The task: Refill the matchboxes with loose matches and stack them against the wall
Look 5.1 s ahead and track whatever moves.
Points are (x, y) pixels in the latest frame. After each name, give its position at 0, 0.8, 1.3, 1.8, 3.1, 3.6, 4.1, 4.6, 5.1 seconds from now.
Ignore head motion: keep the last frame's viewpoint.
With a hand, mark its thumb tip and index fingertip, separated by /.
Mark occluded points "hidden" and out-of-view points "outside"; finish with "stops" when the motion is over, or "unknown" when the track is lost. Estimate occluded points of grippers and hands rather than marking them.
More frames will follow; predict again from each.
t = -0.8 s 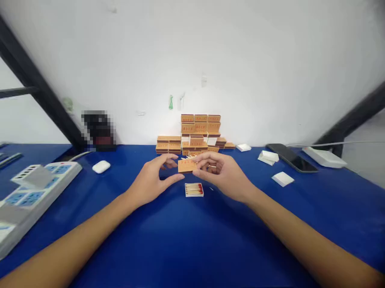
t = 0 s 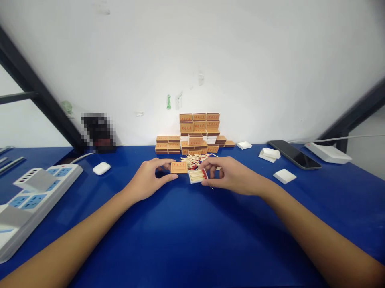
orange matchbox sleeve: (179, 167) (181, 171) (180, 168) (179, 167) (155, 158) (166, 138) (163, 137) stops
white matchbox tray full of matches: (198, 175) (197, 171) (196, 167) (194, 165) hidden hidden hidden hidden hidden
left hand: (178, 176)/(176, 162) (178, 179)/(180, 164) (178, 170)/(178, 163) (179, 171)/(178, 158) (165, 158)/(159, 153) (178, 141)/(162, 136) (171, 147)/(167, 143) (174, 155)/(169, 150) (184, 179)/(184, 178)
right hand: (202, 183)/(201, 175) (200, 177)/(198, 167) (199, 173)/(198, 163) (196, 172)/(197, 162) (194, 176)/(194, 172) (202, 166)/(201, 170) (206, 164)/(205, 167) (232, 145)/(229, 149) (274, 173)/(291, 175)

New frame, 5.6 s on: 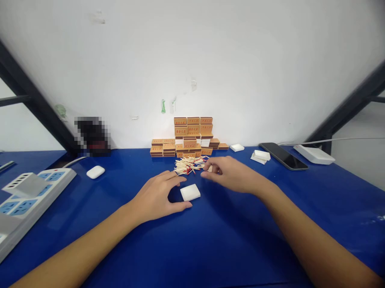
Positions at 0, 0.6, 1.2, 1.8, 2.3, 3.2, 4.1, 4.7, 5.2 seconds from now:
bunch of red-tipped matches: (213, 168) (211, 169) (212, 174) (210, 175) (191, 191) stops
left hand: (191, 203)/(189, 181) (189, 198)/(189, 187) (189, 200)/(190, 189) (189, 200)/(190, 190) (189, 201)/(188, 191) (189, 201)/(187, 191) (189, 200)/(188, 191) (189, 201)/(186, 190) (188, 200)/(185, 190)
right hand: (203, 174)/(206, 173) (212, 172)/(215, 172) (213, 177)/(218, 178) (209, 176)/(218, 181) (193, 191)/(198, 194) (195, 190)/(197, 196) (200, 192)/(200, 196) (202, 194)/(202, 199) (201, 191)/(201, 195)

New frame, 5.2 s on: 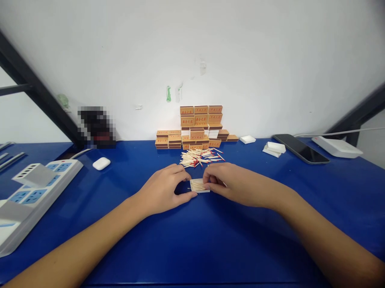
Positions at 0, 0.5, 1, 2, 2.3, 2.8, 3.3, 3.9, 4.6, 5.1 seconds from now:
few red-tipped matches: hidden hidden (224, 181) (215, 175) (200, 184) (200, 183) (200, 183) hidden hidden hidden
right hand: (208, 185)/(209, 189) (210, 188)/(214, 191) (220, 178)/(232, 174) (216, 175)/(222, 180) (204, 181)/(204, 186) (211, 180)/(215, 180) (210, 182)/(213, 186) (195, 173)/(197, 174) (205, 163)/(214, 168) (205, 168)/(208, 173)

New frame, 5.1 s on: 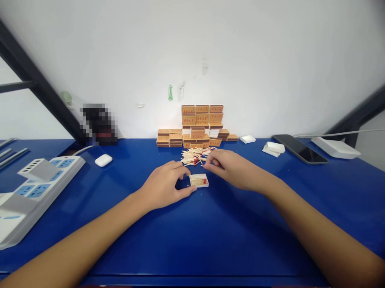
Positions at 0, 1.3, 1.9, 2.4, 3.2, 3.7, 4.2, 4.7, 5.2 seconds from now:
bunch of red-tipped matches: (206, 158) (203, 157) (189, 158) (194, 162) (194, 178) (196, 178) (197, 178) (196, 178) (198, 181)
left hand: (195, 188)/(189, 180) (196, 189)/(190, 181) (193, 189)/(186, 182) (194, 188)/(186, 181) (193, 187)/(187, 179) (189, 182)/(183, 182) (187, 178)/(184, 175) (190, 178)/(189, 180) (194, 182)/(194, 183)
right hand: (205, 166)/(208, 170) (203, 159)/(202, 158) (191, 167)/(194, 166) (195, 165)/(201, 168) (201, 178)/(201, 180) (209, 176)/(211, 181) (206, 177)/(208, 182) (201, 178)/(204, 181) (201, 179)/(204, 184)

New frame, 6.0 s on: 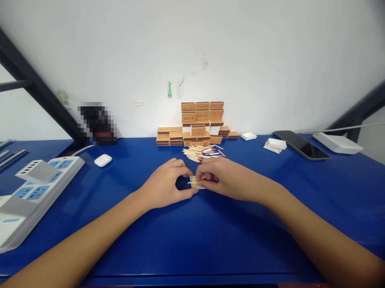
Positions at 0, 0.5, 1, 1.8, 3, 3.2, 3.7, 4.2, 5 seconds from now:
right hand: (202, 182)/(204, 186) (203, 183)/(205, 186) (198, 179)/(198, 182) (198, 179)/(202, 182) (195, 179)/(201, 183) (203, 171)/(207, 177) (207, 175)/(213, 179) (206, 178)/(211, 180) (197, 184)/(200, 189)

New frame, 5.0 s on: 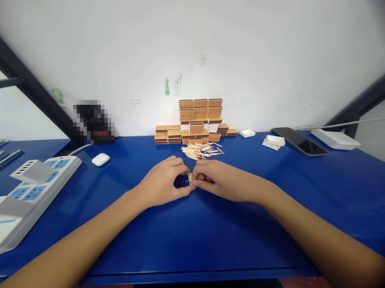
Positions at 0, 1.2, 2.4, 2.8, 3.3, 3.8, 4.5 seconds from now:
small bunch of red-tipped matches: hidden hidden (206, 154) (210, 158) (210, 162) (212, 166) (198, 178)
right hand: (196, 182)/(199, 187) (203, 176)/(203, 180) (203, 158)/(206, 155) (216, 163)/(217, 164) (213, 164)/(216, 166) (213, 171)/(217, 172) (203, 185)/(205, 186)

